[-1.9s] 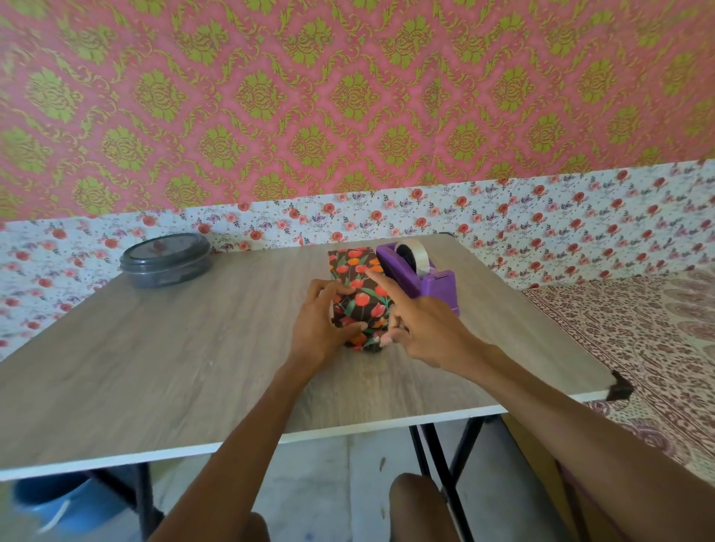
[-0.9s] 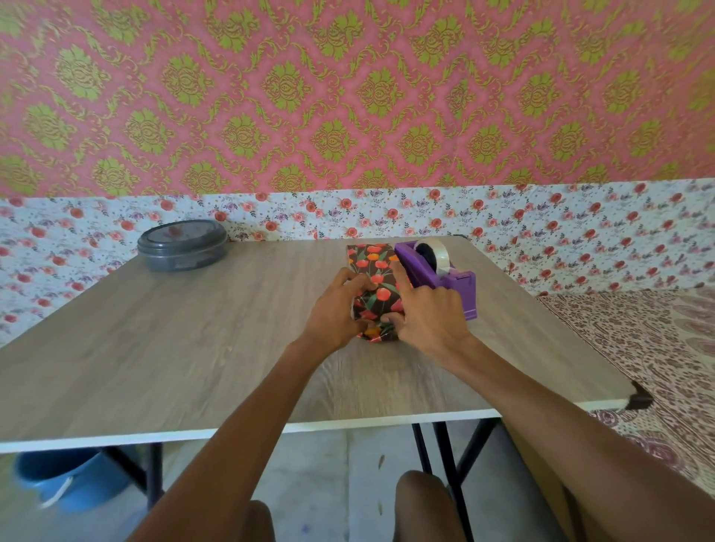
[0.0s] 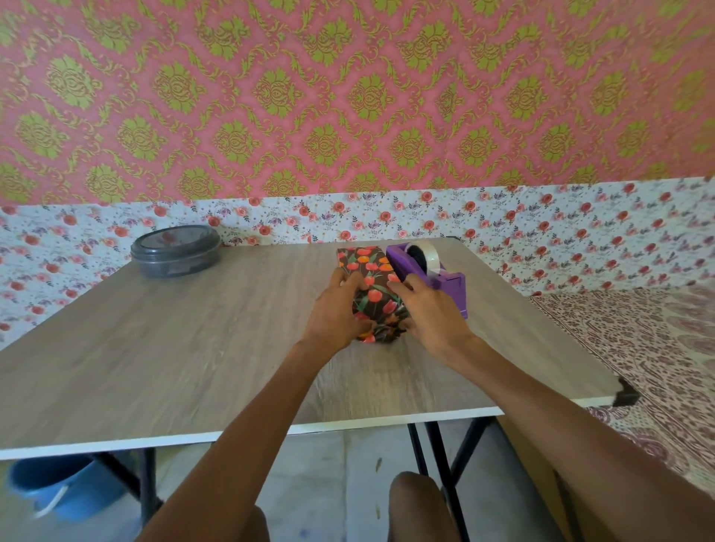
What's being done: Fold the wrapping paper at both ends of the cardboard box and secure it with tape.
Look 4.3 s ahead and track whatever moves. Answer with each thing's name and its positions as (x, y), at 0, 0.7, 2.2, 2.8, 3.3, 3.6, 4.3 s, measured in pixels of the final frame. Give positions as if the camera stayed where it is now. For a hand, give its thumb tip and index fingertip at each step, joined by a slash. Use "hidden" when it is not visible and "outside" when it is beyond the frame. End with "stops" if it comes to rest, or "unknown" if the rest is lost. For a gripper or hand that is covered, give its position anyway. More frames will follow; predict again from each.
box wrapped in tulip paper: (372, 292) (375, 294) (324, 280) (323, 297) (316, 303) (321, 303) (331, 296)
left hand: (375, 324)/(364, 286) (383, 316)/(368, 286) (339, 296)/(294, 279) (321, 284)/(319, 272) (307, 279)/(311, 277) (314, 284)/(315, 273) (313, 326)/(327, 317)
right hand: (411, 316)/(391, 276) (378, 346)/(388, 346) (374, 292)/(375, 294) (320, 252)/(328, 223) (327, 288)/(326, 272) (331, 280)/(332, 272) (350, 317)/(340, 311)

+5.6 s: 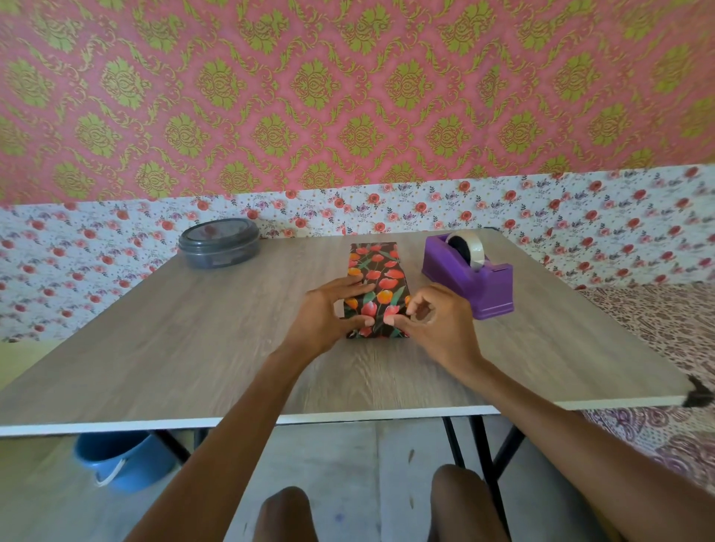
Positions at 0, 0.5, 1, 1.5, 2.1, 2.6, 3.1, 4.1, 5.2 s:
box wrapped in tulip paper: (377, 288) (380, 287) (378, 287) (401, 281) (414, 280) (414, 279) (413, 278) (413, 279) (402, 278)
left hand: (372, 321)/(367, 282) (376, 323)/(368, 282) (379, 323)/(371, 282) (405, 325)/(395, 284) (422, 316)/(404, 267) (420, 316)/(404, 267) (420, 314)/(404, 270) (419, 314)/(404, 269) (414, 317)/(404, 271)
right hand: (386, 318)/(412, 316) (381, 318)/(410, 284) (380, 325)/(408, 283) (407, 322)/(433, 277) (491, 239)/(488, 263) (481, 277)/(476, 273) (480, 275)/(476, 271) (484, 292)/(486, 295) (413, 316)/(424, 244)

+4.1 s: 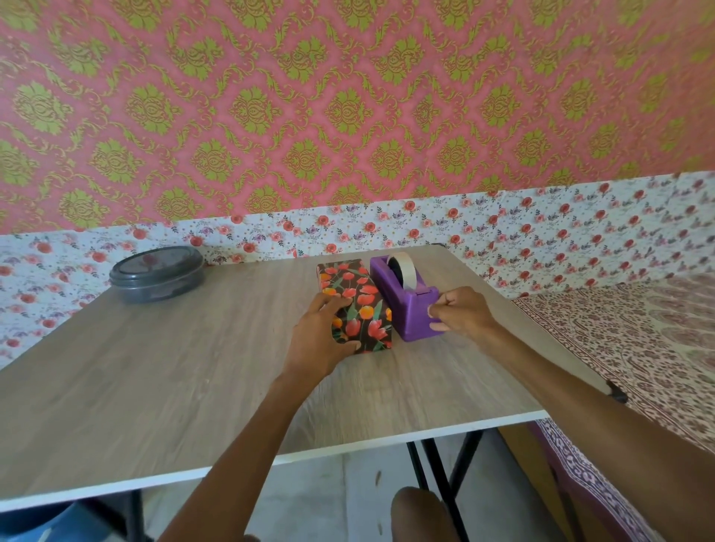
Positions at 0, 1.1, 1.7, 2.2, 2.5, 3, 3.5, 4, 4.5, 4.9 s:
box wrapped in tulip paper: (356, 304) (344, 304) (340, 307) (347, 303) (352, 305) (352, 304) (351, 306) (356, 314) (373, 318) (372, 317)
purple tape dispenser: (404, 297) (401, 292) (401, 292) (401, 292) (401, 292) (401, 292) (391, 293) (432, 298) (486, 298) (488, 296)
left hand: (363, 339)/(347, 294) (359, 343)/(347, 297) (353, 353)/(346, 298) (353, 340)/(344, 298) (353, 345)/(344, 298) (352, 340)/(344, 299) (360, 335)/(342, 300) (389, 339)/(369, 305) (425, 338)/(398, 311) (430, 331)/(401, 306)
right hand: (427, 312)/(428, 315) (357, 341)/(362, 270) (366, 342)/(363, 271) (367, 328)/(385, 287) (387, 331)/(381, 302) (381, 327)/(379, 301) (409, 310)/(405, 286) (430, 319)/(458, 295) (489, 320)/(522, 299) (485, 320)/(524, 299)

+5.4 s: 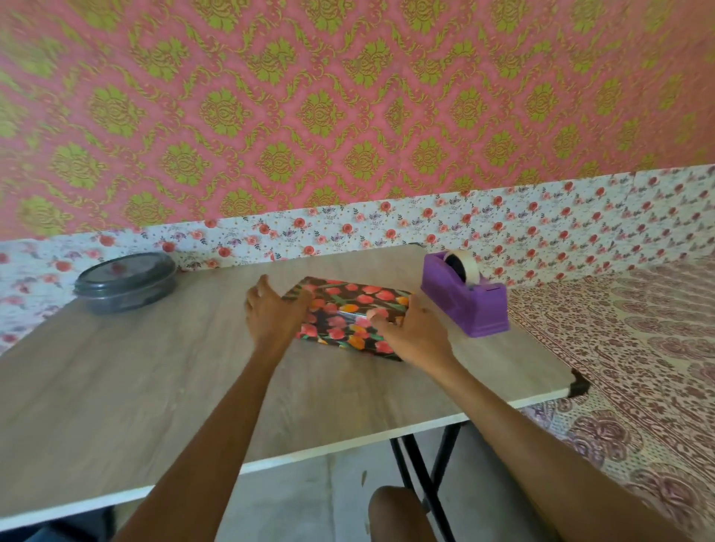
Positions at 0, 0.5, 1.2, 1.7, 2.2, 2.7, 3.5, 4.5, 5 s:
box wrapped in tulip paper: (349, 317) (311, 328) (310, 331) (303, 329) (305, 327) (303, 327) (305, 328) (308, 315) (310, 329)
left hand: (307, 296)/(275, 290) (251, 327)/(244, 328) (233, 355)/(203, 334) (260, 341)/(232, 317) (257, 350)/(234, 322) (251, 341)/(235, 317) (254, 355)/(235, 320) (253, 350)/(209, 308) (252, 348)/(219, 320)
right hand: (367, 310)/(396, 306) (326, 324)/(349, 300) (326, 332)/(349, 312) (317, 332)/(334, 296) (335, 333)/(347, 293) (341, 323)/(347, 293) (339, 347)/(349, 294) (346, 330)/(364, 288) (349, 346)/(369, 300)

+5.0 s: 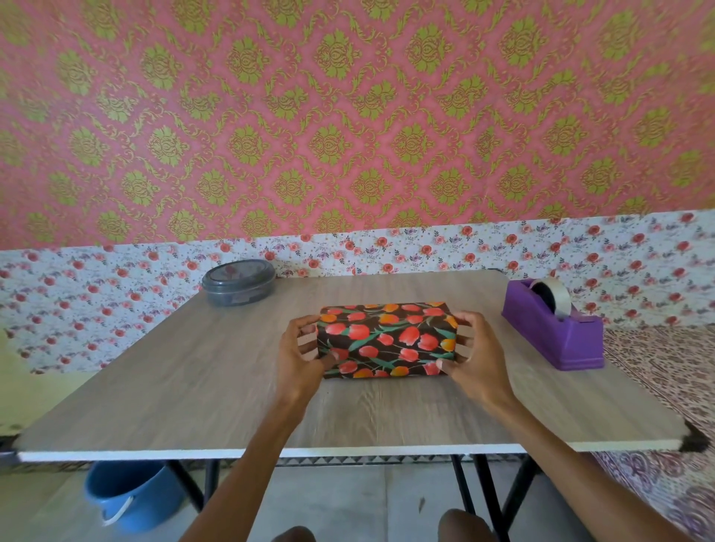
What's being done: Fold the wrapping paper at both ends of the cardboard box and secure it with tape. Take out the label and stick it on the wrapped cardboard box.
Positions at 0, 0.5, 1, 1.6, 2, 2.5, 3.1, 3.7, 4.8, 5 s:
box wrapped in tulip paper: (387, 341) (395, 346) (392, 352) (390, 353) (398, 353) stops
clear round plastic container: (239, 293) (239, 293) (239, 293) (239, 293) (239, 293) (218, 290) (219, 309) (211, 383) (218, 412) (217, 414)
grey round lid: (238, 274) (238, 274) (238, 274) (238, 274) (238, 274) (220, 271) (222, 287) (212, 350) (223, 368) (213, 365)
left hand: (344, 348)/(319, 320) (346, 359)/(322, 320) (363, 338)/(344, 315) (372, 350)/(366, 323) (290, 324)/(285, 313) (224, 345)/(211, 325) (201, 330)/(190, 317) (182, 340)/(185, 348) (200, 334)/(200, 344) (173, 315)/(188, 334)
right hand: (430, 359)/(451, 318) (438, 369)/(459, 318) (417, 360)/(431, 311) (413, 357)/(420, 315) (335, 313)/(339, 306) (233, 297)/(231, 279) (238, 307)/(238, 297) (201, 353)/(217, 348) (235, 346)/(248, 339) (216, 329)/(239, 323)

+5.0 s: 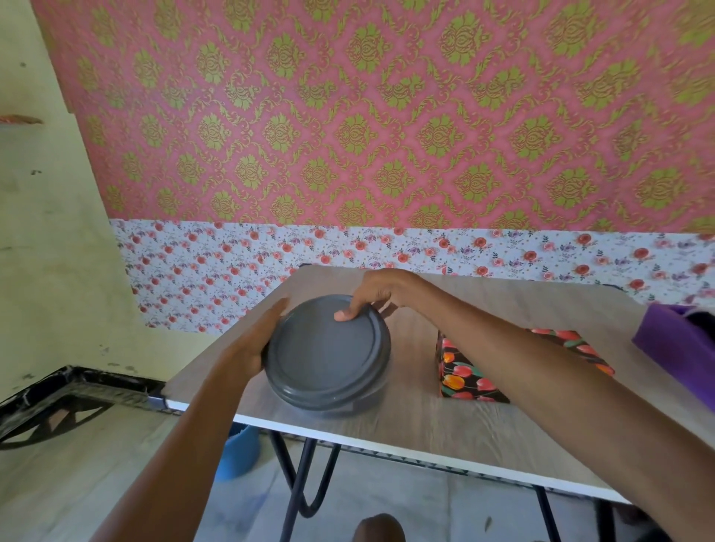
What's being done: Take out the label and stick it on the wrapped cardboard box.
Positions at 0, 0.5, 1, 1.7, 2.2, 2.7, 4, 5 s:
box wrapped in tulip paper: (520, 365) (520, 365) (520, 365) (520, 365) (520, 365) (520, 365) (520, 365) (487, 367)
clear round plastic container: (335, 400) (338, 363) stops
grey round lid: (327, 351) (367, 261) (382, 306) (396, 311) stops
white gift label: hidden (334, 348) (339, 347) (350, 297) (469, 302) (588, 318) (598, 326) (561, 354)
left hand: (295, 298)/(304, 316) (292, 344)/(304, 332) (326, 340)/(335, 330) (349, 309)/(345, 295) (466, 290)/(462, 281) (572, 292)/(579, 286) (574, 292)/(584, 296) (524, 384)/(514, 327)
right hand: (335, 316)/(352, 313) (378, 242)/(388, 245) (395, 312)/(394, 314) (371, 289)/(376, 293) (478, 282)/(481, 283) (594, 299)/(598, 293) (574, 296)/(584, 291) (567, 337)/(564, 332)

